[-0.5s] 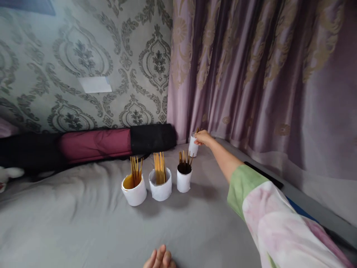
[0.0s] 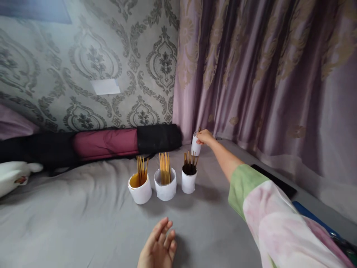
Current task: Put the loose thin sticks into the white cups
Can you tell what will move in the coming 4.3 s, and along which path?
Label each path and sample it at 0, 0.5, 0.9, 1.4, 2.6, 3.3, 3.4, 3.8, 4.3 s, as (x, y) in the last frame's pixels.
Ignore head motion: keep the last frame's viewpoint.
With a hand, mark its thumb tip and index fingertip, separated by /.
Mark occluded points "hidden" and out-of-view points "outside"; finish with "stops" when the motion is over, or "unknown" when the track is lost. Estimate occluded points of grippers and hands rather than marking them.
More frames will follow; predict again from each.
white cup with dark interior and sticks: (189, 179) (189, 179) (189, 179) (189, 179) (190, 181) (189, 181) (190, 181) (195, 176) (204, 166)
left hand: (166, 224)/(167, 217) (185, 195)/(180, 189) (176, 193)/(174, 187) (168, 194)/(169, 185) (173, 190)/(174, 180) stops
right hand: (195, 134)/(196, 138) (194, 136)/(194, 140) (205, 136)/(202, 137) (210, 160)/(207, 164) (191, 178)/(188, 174) (190, 175)/(191, 179) (190, 174)/(191, 179) (194, 169)/(195, 174) (204, 158)/(204, 163)

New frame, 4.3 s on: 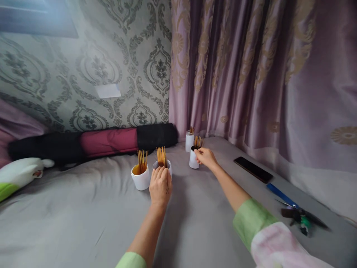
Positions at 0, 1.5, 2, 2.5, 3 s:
white cup with dark interior and sticks: (195, 157) (195, 148) stops
right hand: (195, 151)/(195, 155) (194, 144)/(193, 145) (195, 144)/(193, 145) (197, 144)/(196, 141) (181, 155)/(179, 152)

